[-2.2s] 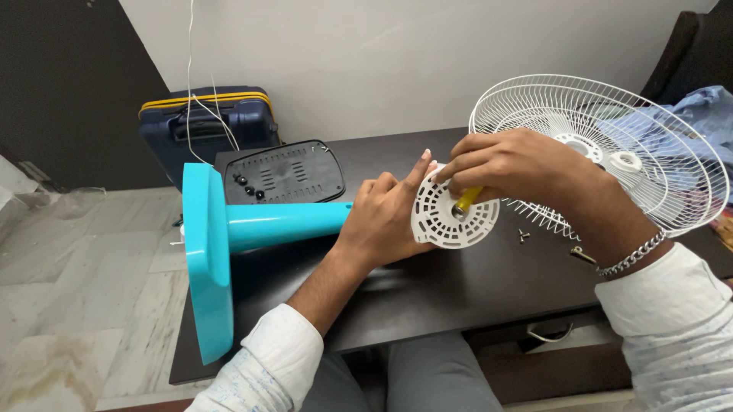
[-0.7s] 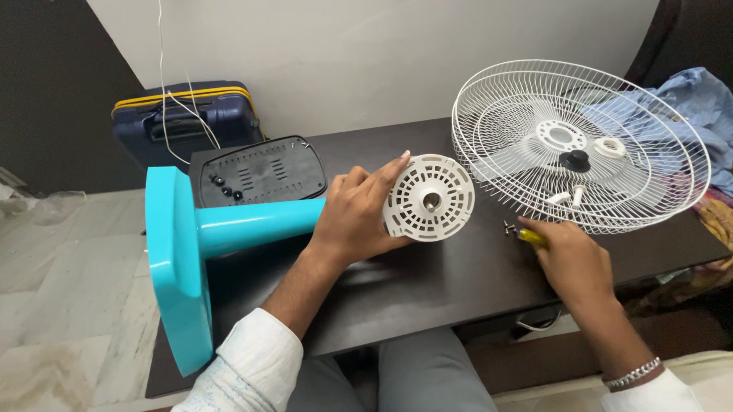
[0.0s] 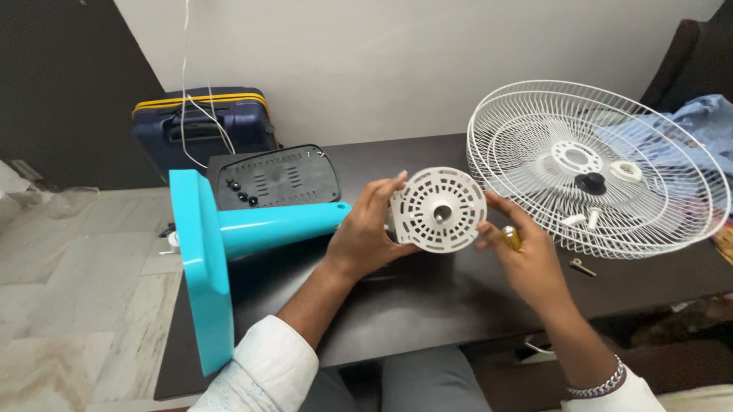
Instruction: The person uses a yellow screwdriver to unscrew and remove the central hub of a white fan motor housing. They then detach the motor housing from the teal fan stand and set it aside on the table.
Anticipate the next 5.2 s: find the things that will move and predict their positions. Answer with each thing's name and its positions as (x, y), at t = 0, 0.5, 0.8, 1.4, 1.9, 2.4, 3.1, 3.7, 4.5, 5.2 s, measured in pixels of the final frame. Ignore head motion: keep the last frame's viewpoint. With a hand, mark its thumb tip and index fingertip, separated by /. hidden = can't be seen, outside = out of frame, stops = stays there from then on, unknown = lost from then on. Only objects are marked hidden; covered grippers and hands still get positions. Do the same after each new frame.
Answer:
yellow-handled screwdriver: (511, 238) (500, 224) (511, 219) (511, 223) (507, 233) (508, 235) (473, 241) (468, 242) (464, 234) (474, 230)
white fan motor housing: (440, 211) (440, 208) (448, 204) (450, 204) (449, 208) (448, 208) (428, 197) stops
left hand: (424, 244)/(404, 172) (425, 245)/(398, 184) (426, 245)/(405, 176) (425, 251)/(409, 182) (423, 255)/(412, 186) (426, 257)/(408, 186) (404, 225)/(386, 211) (401, 226)/(384, 213) (395, 224)/(385, 216) (424, 235)/(413, 198)
right hand: (480, 225)/(488, 195) (474, 210)/(476, 185) (484, 204)/(480, 184) (487, 203)/(486, 182) (487, 211)/(488, 191) (486, 213)/(488, 191) (458, 230)/(468, 203) (437, 235)/(461, 204) (437, 235)/(457, 204) (439, 229)/(459, 215)

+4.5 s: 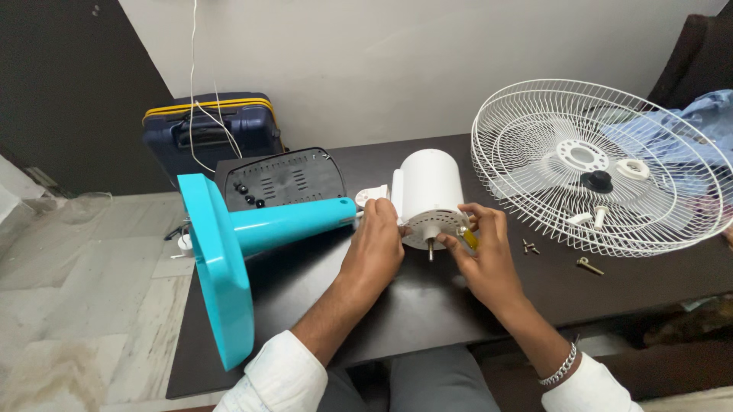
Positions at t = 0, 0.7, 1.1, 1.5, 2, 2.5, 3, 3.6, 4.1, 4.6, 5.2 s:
yellow-handled screwdriver: (468, 237) (479, 233) (468, 220) (470, 222) (470, 223) (469, 222) (478, 220) (493, 216) (497, 215) (492, 206) (495, 205)
white fan motor housing: (431, 197) (429, 197) (430, 197) (433, 195) (428, 202) (427, 199) (430, 198) (436, 204) stops
teal fan stand: (233, 245) (233, 245) (233, 245) (233, 245) (233, 245) (233, 245) (233, 245) (209, 248) (202, 239) (203, 214) (209, 211)
left hand: (399, 227)/(389, 220) (428, 238)/(416, 201) (422, 221)/(414, 200) (426, 226)/(418, 210) (419, 228)/(397, 200) (408, 260)/(394, 227) (411, 246)/(395, 231) (423, 250)/(410, 212) (427, 236)/(403, 185) (421, 213)/(403, 173) (431, 218)/(385, 154)
right hand: (441, 238)/(461, 206) (443, 233)/(463, 218) (443, 224)/(454, 217) (444, 228)/(455, 222) (443, 228)/(458, 214) (448, 226)/(456, 196) (460, 214)/(473, 198) (473, 206)/(478, 190) (444, 253)/(476, 186) (447, 218)/(481, 188) (445, 220)/(484, 173)

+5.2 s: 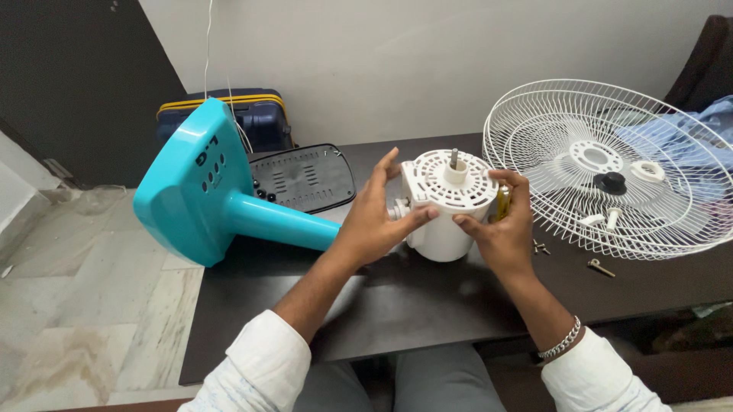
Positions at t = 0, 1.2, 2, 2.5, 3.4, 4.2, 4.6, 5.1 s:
yellow-handled screwdriver: (502, 203) (494, 220) (497, 230) (489, 242) (520, 218) hidden hidden hidden
white fan motor housing: (447, 203) (447, 211) (450, 212) (451, 216) (453, 218) (456, 219) (457, 218) (462, 222)
left hand: (436, 213)/(392, 150) (454, 238)/(419, 176) (453, 248)/(442, 157) (462, 259)/(452, 159) (470, 259)/(455, 153) (471, 259)/(459, 155) (469, 258)/(455, 163) (468, 272)/(461, 170)
right hand: (450, 216)/(491, 171) (443, 231)/(485, 178) (449, 240)/(497, 191) (443, 245)/(487, 201) (650, 166)/(602, 213) (551, 150)/(547, 193) (531, 170)/(542, 205) (590, 110)/(575, 141)

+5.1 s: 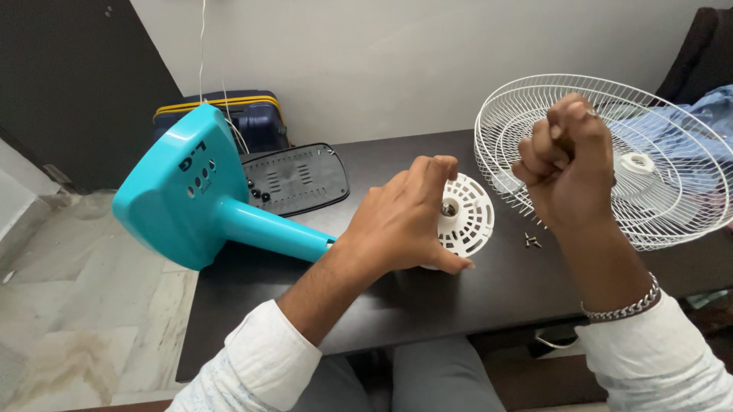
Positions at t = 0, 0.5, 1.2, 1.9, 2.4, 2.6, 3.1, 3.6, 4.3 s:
yellow-handled screwdriver: hidden (501, 198) (496, 218) hidden hidden hidden hidden hidden hidden
white fan motor housing: (455, 219) (443, 213) stops
left hand: (462, 269)/(452, 166) (447, 253)/(444, 193) (447, 265)/(451, 199) (447, 265)/(452, 199) (440, 264)/(454, 200) (442, 258)/(450, 197) (438, 261)/(451, 198) (441, 261)/(449, 195) (441, 258)/(443, 198)
right hand: (578, 104)/(565, 135) (466, 207)/(472, 193) (593, 283)/(573, 284) (536, 231)/(533, 242) (513, 227)/(515, 237) (620, 249)/(592, 259) (527, 231)/(528, 239) (493, 229)/(500, 237) (517, 257)/(523, 259)

